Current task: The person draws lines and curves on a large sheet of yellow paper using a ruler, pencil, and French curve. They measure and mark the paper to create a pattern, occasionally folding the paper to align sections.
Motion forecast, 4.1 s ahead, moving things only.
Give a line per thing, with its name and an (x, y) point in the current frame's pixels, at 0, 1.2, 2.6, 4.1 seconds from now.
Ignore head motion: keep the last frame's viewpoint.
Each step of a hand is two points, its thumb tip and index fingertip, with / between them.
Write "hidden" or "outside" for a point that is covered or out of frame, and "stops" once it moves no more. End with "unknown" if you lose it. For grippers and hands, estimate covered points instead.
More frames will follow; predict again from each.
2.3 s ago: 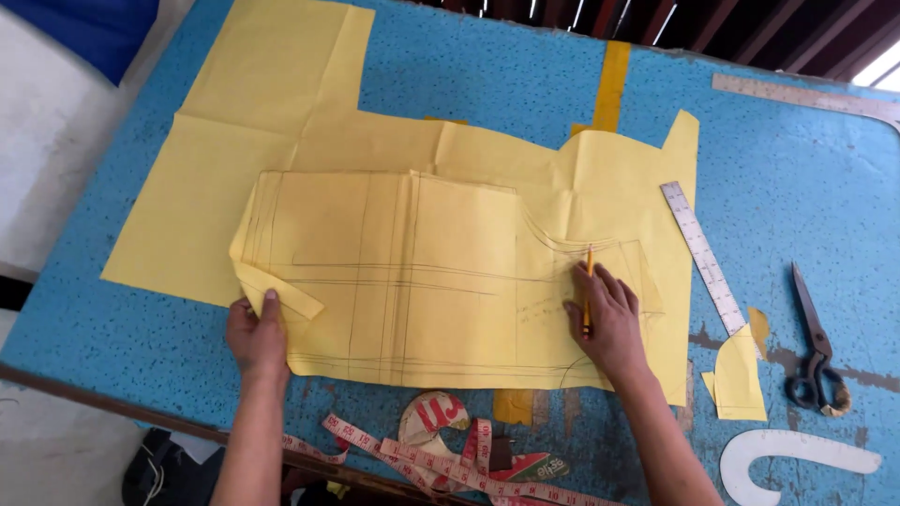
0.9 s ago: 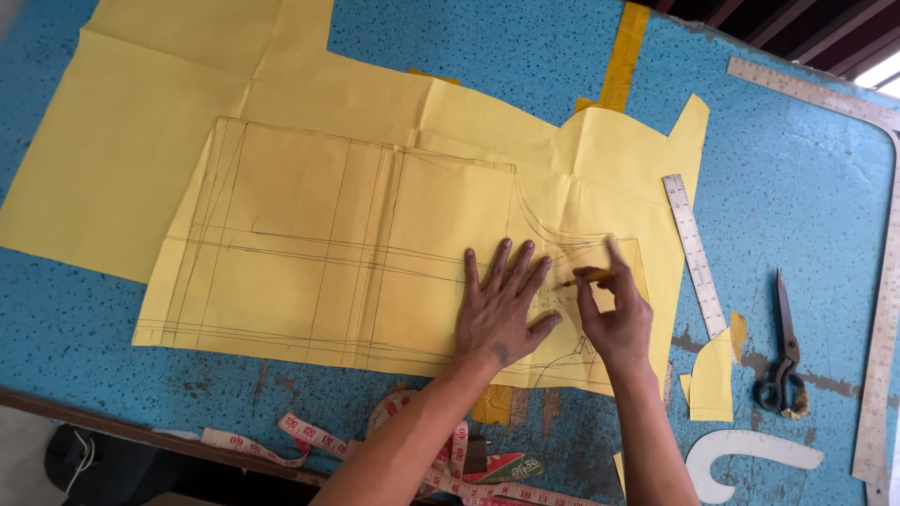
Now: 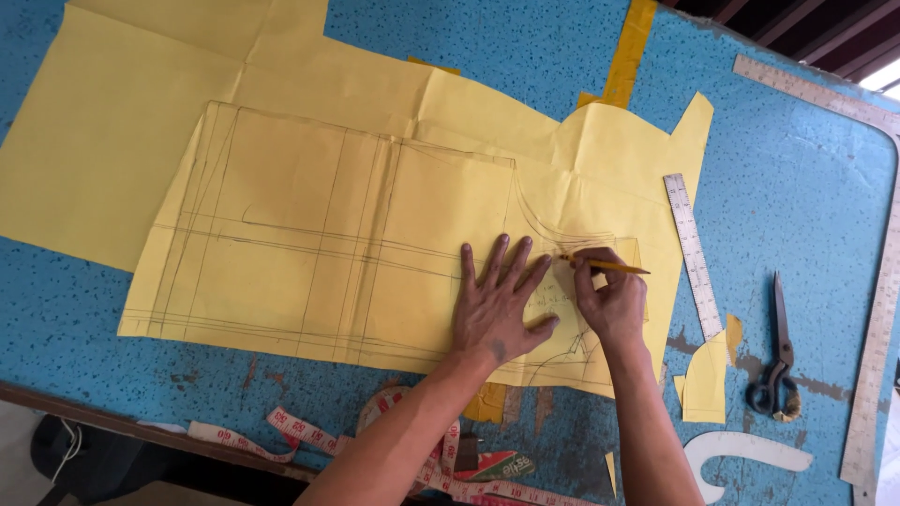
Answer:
yellow paper pattern piece with pencil lines: (382, 250) (382, 250) (152, 240) (425, 260)
yellow pencil: (605, 264) (573, 276) (650, 377) (637, 430)
pink measuring tape: (443, 478) (443, 478) (443, 478) (461, 491)
left hand: (557, 319)/(548, 259) (555, 317)/(545, 258) (179, 69)/(162, 19) (415, 478)/(416, 445)
right hand: (580, 260)/(574, 261) (578, 306)/(567, 276) (651, 412)/(656, 377) (627, 476)/(631, 442)

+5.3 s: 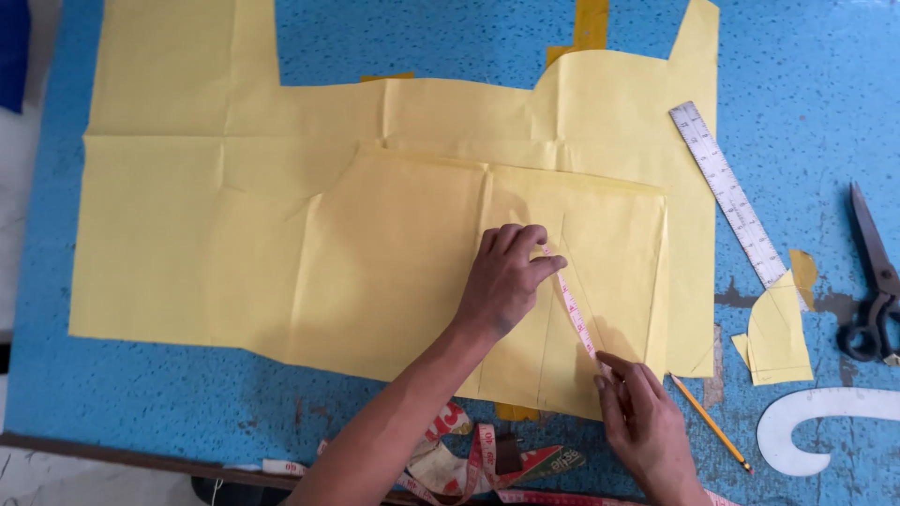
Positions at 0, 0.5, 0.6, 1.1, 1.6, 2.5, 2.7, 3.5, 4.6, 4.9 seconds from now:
pink measuring tape: (579, 326) (582, 338) (575, 342) (543, 337) (541, 395) (593, 357) (594, 359) (617, 373) (746, 351) (725, 357)
left hand: (530, 266)/(559, 262) (519, 268)/(548, 264) (492, 285)/(522, 278) (489, 312)/(500, 308) (479, 345)/(499, 342) (565, 271)/(566, 244) (569, 267)/(559, 236) (575, 269)/(558, 229) (526, 309)/(491, 250) (491, 291)/(458, 235)
right hand: (599, 384)/(597, 359) (615, 399)/(613, 373) (619, 394)/(615, 373) (570, 358)/(568, 340) (571, 420)/(569, 411) (623, 445)/(616, 410) (626, 448)/(616, 413) (662, 447)/(650, 422) (838, 367)/(839, 343) (786, 341)/(786, 315)

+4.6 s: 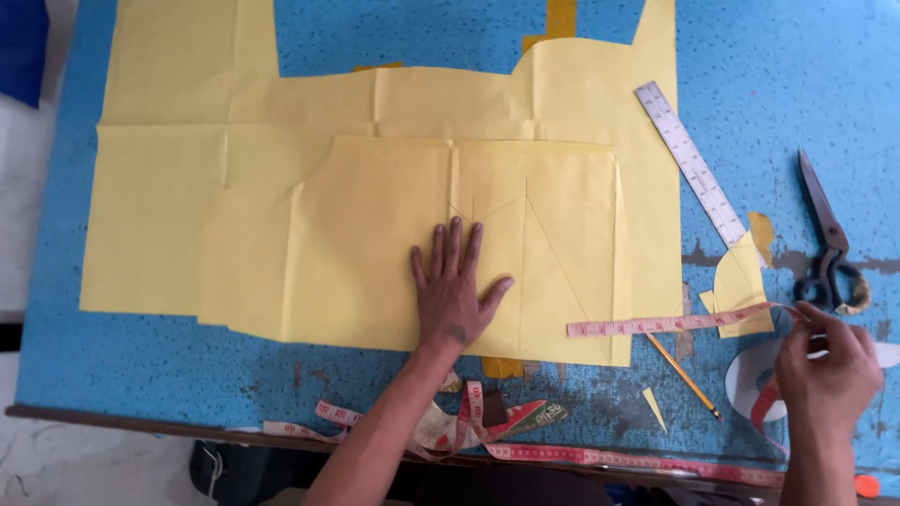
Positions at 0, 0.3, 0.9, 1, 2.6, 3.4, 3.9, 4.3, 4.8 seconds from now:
yellow pencil: (682, 374) (682, 374) (682, 374) (682, 374) hidden (685, 331) (653, 340) (627, 339) (622, 340)
pink measuring tape: (717, 319) (693, 321) (649, 464) stops
white French curve ruler: (766, 358) (766, 358) (766, 358) (766, 358) hidden (569, 274) (562, 283) stops
left hand: (508, 275)/(476, 222) (475, 259)/(445, 209) (610, 424)/(611, 384) (572, 407)/(566, 385) (616, 353)/(589, 300) (563, 338)/(574, 301) (568, 304)/(540, 236) (563, 306)/(535, 236) (563, 308)/(530, 238)
right hand: (798, 326)/(798, 304) (747, 300)/(747, 276) (695, 390)/(702, 392) (669, 408)/(683, 398) unknown

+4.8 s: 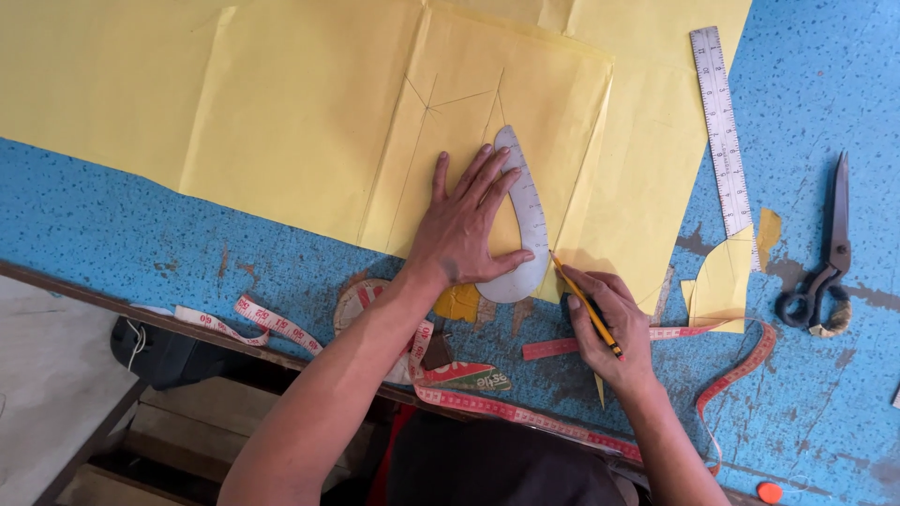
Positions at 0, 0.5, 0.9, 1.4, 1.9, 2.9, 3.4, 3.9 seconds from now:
yellow pencil: (585, 302) (583, 307) (580, 304) (577, 305) (582, 306) (576, 266) (588, 248) (585, 231)
right hand: (576, 298)/(565, 271) (572, 296)/(559, 269) (569, 298)/(556, 269) (566, 299)/(554, 268) (572, 305)/(561, 272) (570, 259)/(553, 235) (574, 239)/(555, 226) (568, 223)/(549, 209)

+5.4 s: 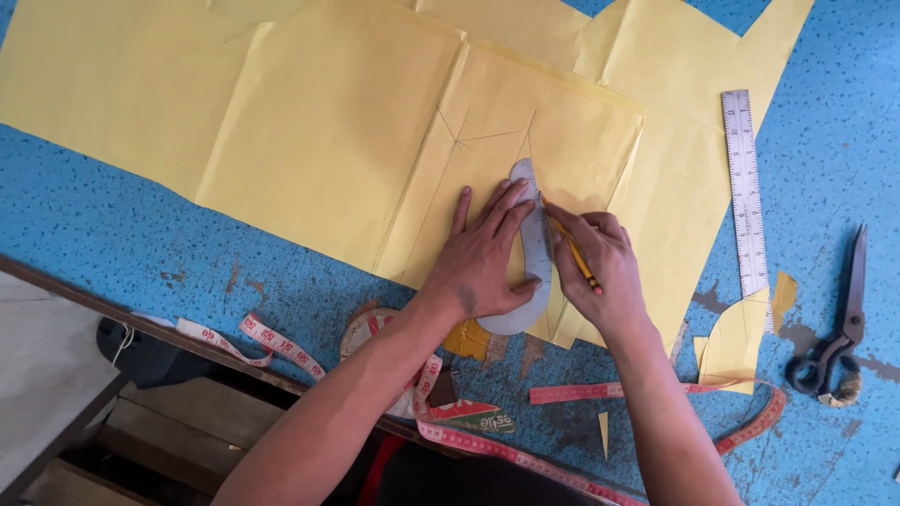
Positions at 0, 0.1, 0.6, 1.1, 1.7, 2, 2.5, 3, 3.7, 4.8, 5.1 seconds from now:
yellow paper pattern piece with pencil lines: (377, 143) (377, 143) (377, 143) (377, 143) (377, 143) (377, 143) (377, 143) (377, 143) (374, 140) (424, 160) (488, 189)
yellow pencil: (572, 249) (586, 264) (569, 233) (568, 221) (564, 203) (563, 196) (562, 172) (555, 291) (553, 304) (550, 297) (546, 324)
white French curve ruler: (536, 256) (536, 256) (535, 252) (532, 246) (528, 234) (527, 223) (526, 220) (540, 249) (683, 322) stops
left hand: (535, 286)/(530, 205) (533, 285)/(529, 207) (532, 284)/(531, 204) (529, 277)/(530, 194) (526, 262)/(528, 182) (525, 251)/(526, 169) (522, 248)/(525, 167) (485, 186)/(488, 130) (113, 106)/(26, 97) (393, 184)/(401, 155) (499, 308)/(527, 228)
right hand: (563, 239)/(549, 217) (569, 249)/(554, 235) (559, 224)/(547, 205) (556, 209)/(545, 191) (553, 192)/(542, 176) (551, 186)/(541, 166) (544, 165)/(534, 147) (542, 290)/(535, 254) (531, 308)/(551, 261) (530, 295)/(545, 259) (530, 312)/(556, 274)

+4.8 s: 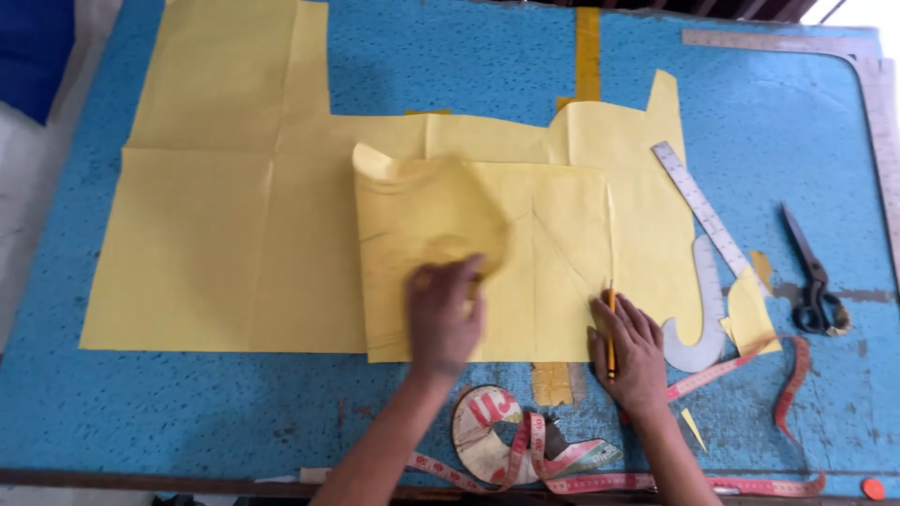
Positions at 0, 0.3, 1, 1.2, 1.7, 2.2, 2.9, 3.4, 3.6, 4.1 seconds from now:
yellow paper pattern piece with pencil lines: (471, 260) (523, 266) (513, 262) (515, 266) (517, 262) (524, 263) (523, 263) (529, 265) (567, 259) (578, 267)
yellow pencil: (610, 330) (611, 356) (639, 339) (638, 342) (640, 338) (567, 295) (560, 294) (562, 297) (588, 299) (657, 302)
left hand: (473, 284)/(479, 261) (590, 348)/(583, 282) (504, 300)/(487, 247) (506, 300)/(489, 247) (507, 301)/(490, 248) (507, 303)/(492, 246) (474, 269)/(441, 215) (472, 304)/(442, 256) (515, 292)/(509, 238) (580, 279)/(554, 234)
right hand: (593, 335)/(594, 302) (593, 351)/(600, 313) (620, 339)/(625, 312) (619, 340)/(625, 312) (623, 338)/(626, 311) (543, 300)/(548, 269) (539, 303)/(544, 270) (542, 304)/(544, 272) (558, 322)/(555, 284) (643, 278)/(635, 255)

